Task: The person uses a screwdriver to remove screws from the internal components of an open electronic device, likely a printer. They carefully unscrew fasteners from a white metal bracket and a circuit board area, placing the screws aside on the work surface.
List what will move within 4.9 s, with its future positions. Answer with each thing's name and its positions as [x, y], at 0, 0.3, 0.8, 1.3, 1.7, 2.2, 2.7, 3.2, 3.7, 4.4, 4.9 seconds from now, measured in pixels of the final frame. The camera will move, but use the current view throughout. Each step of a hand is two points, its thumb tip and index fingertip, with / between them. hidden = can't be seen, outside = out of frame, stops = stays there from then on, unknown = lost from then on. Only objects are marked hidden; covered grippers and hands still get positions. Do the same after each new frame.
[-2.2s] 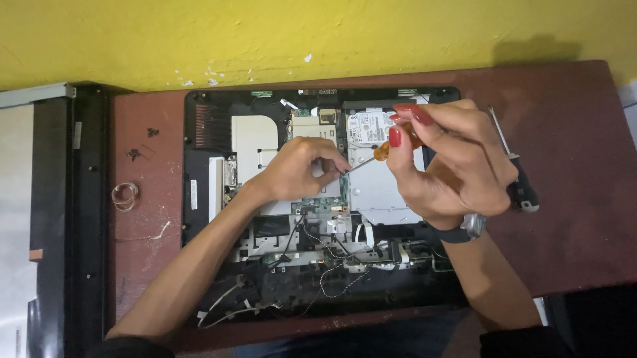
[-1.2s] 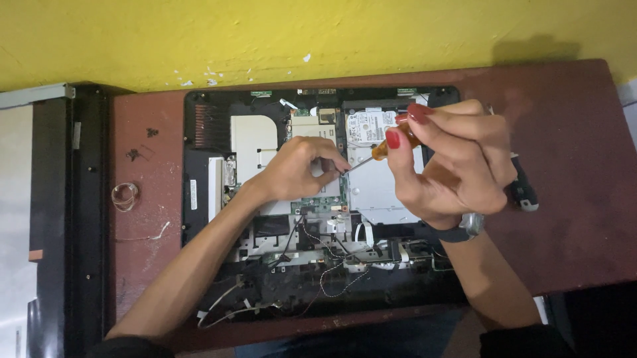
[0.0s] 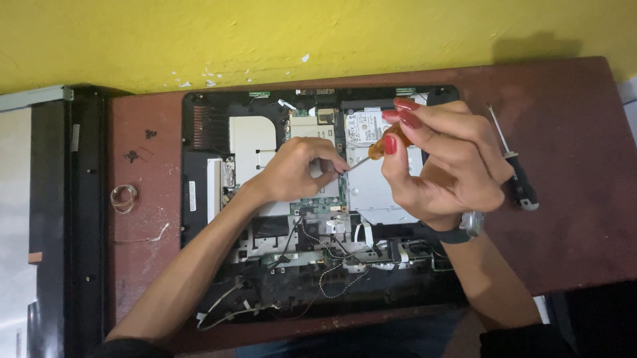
right hand: [390, 140]/[405, 126] [385, 139]/[400, 129] [389, 128]/[405, 124] [381, 131]/[405, 123] [391, 131]/[404, 122] [384, 134]/[403, 126] [391, 124]/[409, 110] [372, 130]/[406, 111] [389, 134]/[408, 117] [383, 136]/[405, 118] [377, 135]/[407, 126]

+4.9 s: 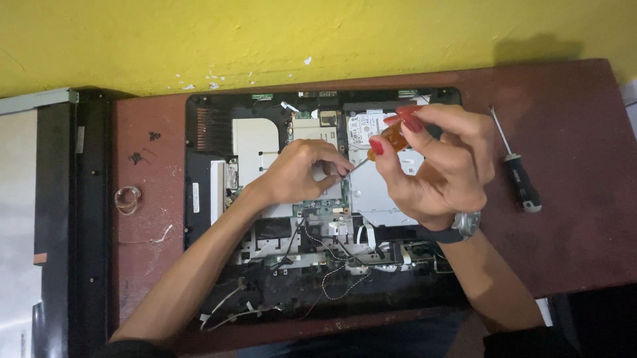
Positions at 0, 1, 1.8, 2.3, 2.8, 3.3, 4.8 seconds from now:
right hand: [378, 135]/[408, 127] [371, 146]/[394, 132] [378, 140]/[405, 133] [389, 147]/[406, 127] [379, 141]/[408, 129] [367, 154]/[400, 120] [384, 149]/[402, 134]

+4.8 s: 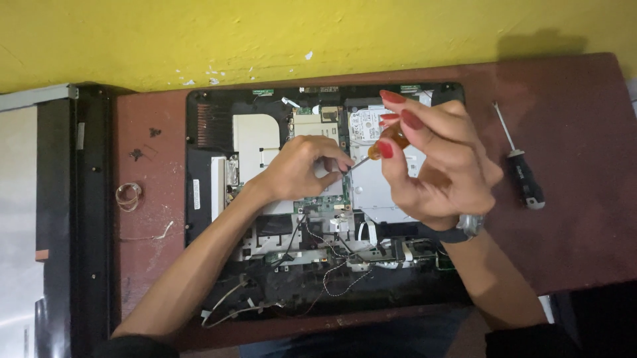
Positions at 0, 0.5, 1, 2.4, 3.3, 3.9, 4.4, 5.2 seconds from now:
left hand: [336, 175]/[354, 168] [337, 175]/[355, 168] [336, 176]/[354, 169] [338, 175]/[354, 168] [337, 176]/[353, 169] [337, 174]/[355, 168] [336, 176]/[362, 157] [335, 168]/[363, 136]
right hand: [386, 144]/[404, 129] [393, 135]/[410, 119] [390, 139]/[406, 127] [406, 154]/[408, 129] [406, 145]/[408, 125] [397, 136]/[407, 122] [393, 135]/[411, 120] [400, 142]/[408, 122]

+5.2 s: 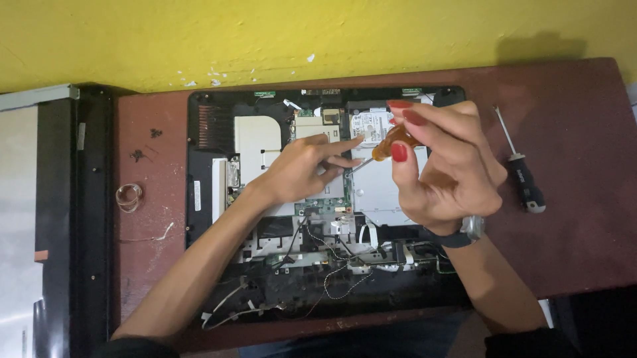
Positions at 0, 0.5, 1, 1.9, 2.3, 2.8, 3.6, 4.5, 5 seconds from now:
right hand: [401, 144]/[408, 124] [399, 138]/[419, 118] [393, 147]/[415, 131] [415, 150]/[420, 145] [414, 138]/[415, 124] [409, 145]/[419, 131] [395, 154]/[419, 131] [412, 142]/[425, 149] [404, 144]/[431, 142]

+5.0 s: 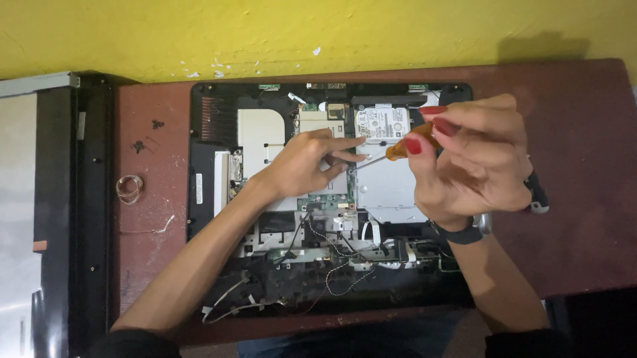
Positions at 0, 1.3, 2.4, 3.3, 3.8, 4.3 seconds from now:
orange-handled screwdriver: [394, 152] [387, 142] [471, 110] [589, 231] outside [532, 194]
black-handled screwdriver: [535, 183] [535, 183] hidden [526, 165] [579, 153] [591, 140]
left hand: [341, 165]/[366, 138] [340, 166]/[366, 141] [313, 142]/[318, 144] [340, 191]/[342, 183] [344, 195]/[348, 183] [342, 190]/[337, 189]
right hand: [412, 137]/[440, 137] [393, 122]/[427, 103] [550, 114]/[575, 68] [527, 179]/[546, 186] [579, 163]/[590, 179] [505, 192]/[508, 214]

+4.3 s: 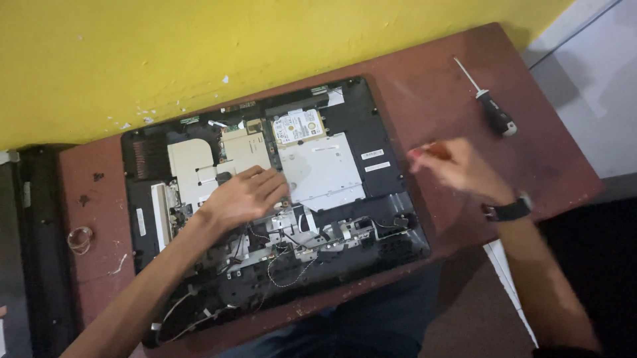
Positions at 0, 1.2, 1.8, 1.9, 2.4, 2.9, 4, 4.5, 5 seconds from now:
orange-handled screwdriver: [440, 153] [490, 122] [461, 80] [463, 87] [464, 97] [451, 95] [337, 45] [323, 43] [318, 48]
silver optical drive: [321, 173] [431, 103] [413, 81] [422, 72] [441, 68] [428, 69] hidden [364, 41] [364, 41]
left hand: [280, 193]/[276, 193] [337, 161]/[334, 164] [392, 88]/[395, 84] [402, 75]/[404, 73] [423, 69]/[428, 67] [406, 57]/[419, 53] [319, 117]/[326, 104] [316, 116]/[323, 110] [315, 114]/[322, 113]
right hand: [418, 158]/[428, 176] [462, 109]/[468, 110] [443, 78]/[453, 72] [436, 86]/[450, 73] [440, 92]/[458, 75] [428, 93]/[448, 78] [339, 26]/outside [315, 28]/outside [310, 38]/outside

